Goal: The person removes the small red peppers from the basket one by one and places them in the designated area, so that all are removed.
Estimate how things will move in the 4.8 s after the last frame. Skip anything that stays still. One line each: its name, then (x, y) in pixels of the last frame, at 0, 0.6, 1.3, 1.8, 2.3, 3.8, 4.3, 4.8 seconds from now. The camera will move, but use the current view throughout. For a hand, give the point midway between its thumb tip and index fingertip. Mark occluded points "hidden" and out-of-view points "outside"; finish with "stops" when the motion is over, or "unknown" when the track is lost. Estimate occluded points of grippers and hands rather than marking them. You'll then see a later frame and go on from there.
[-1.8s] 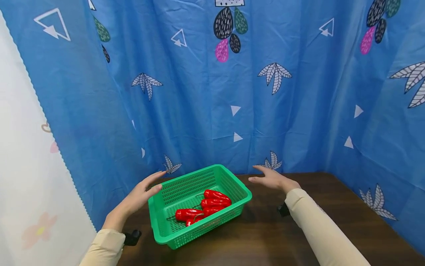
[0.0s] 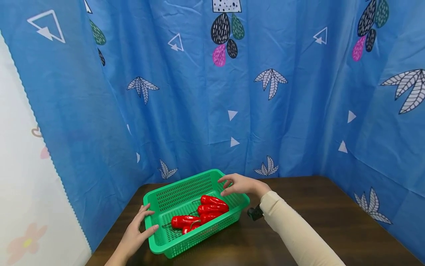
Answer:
left hand: (155, 220) (154, 222) (154, 224) (155, 229) (154, 233) stops
right hand: (219, 191) (212, 196) (210, 204) (210, 200) (209, 199) (210, 207) (213, 210) (213, 211)

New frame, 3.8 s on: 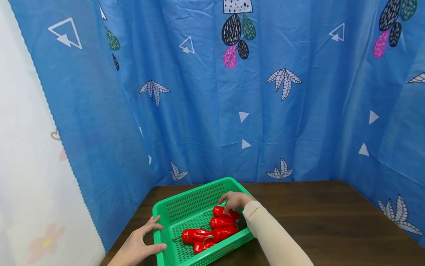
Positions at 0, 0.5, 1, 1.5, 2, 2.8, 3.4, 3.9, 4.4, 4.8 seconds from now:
small red pepper: (225, 213) (225, 213) (226, 212) (225, 210) (222, 207) (216, 196) (217, 192) (223, 193) (233, 190) (243, 189)
right hand: (221, 212) (223, 215) (224, 215) (223, 212) (218, 209) (213, 195) (214, 192) (218, 193) (229, 188) (241, 188)

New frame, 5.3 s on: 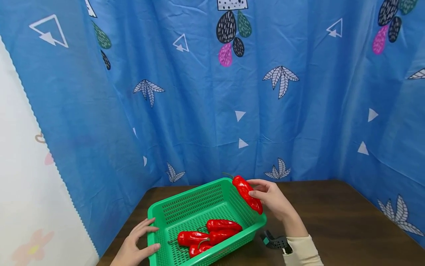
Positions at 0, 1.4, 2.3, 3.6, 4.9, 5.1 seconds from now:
small red pepper: (247, 194) (271, 209) (273, 217) (269, 217) stops
right hand: (248, 189) (273, 205) (275, 212) (274, 215) (280, 213) (279, 208)

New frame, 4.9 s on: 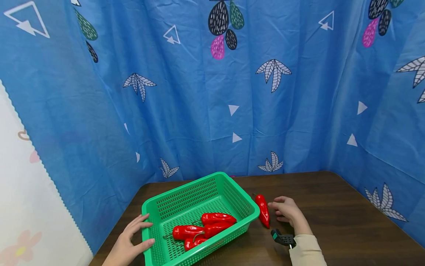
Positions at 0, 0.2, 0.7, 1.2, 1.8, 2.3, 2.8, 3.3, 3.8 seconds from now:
right hand: (273, 205) (273, 201) (268, 188) (259, 184) (244, 185) (225, 190) (206, 196) (199, 201) (203, 202)

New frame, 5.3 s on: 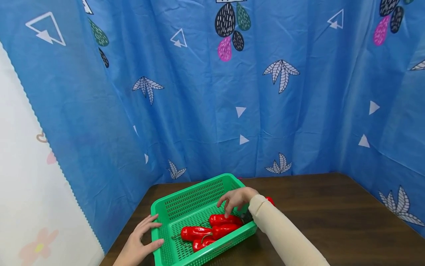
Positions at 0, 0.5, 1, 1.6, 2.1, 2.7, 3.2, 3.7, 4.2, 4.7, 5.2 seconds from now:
right hand: (221, 216) (222, 218) (223, 221) (224, 222) (225, 223) (228, 224) (232, 225) (232, 225) (231, 225) (228, 224) (226, 222)

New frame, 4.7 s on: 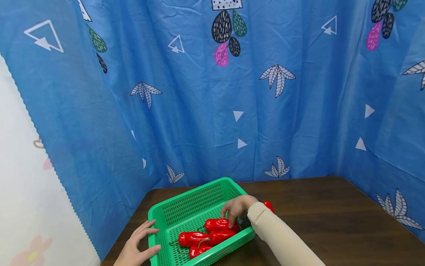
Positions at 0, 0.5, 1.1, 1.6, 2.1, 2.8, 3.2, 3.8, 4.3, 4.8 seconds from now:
small red pepper: (220, 225) (219, 224) (218, 223) (218, 220) (216, 214) (217, 208) (219, 203) (222, 203) (229, 195) (235, 191)
right hand: (226, 228) (223, 226) (220, 223) (219, 220) (218, 214) (219, 208) (222, 203) (225, 203) (232, 196) (239, 192)

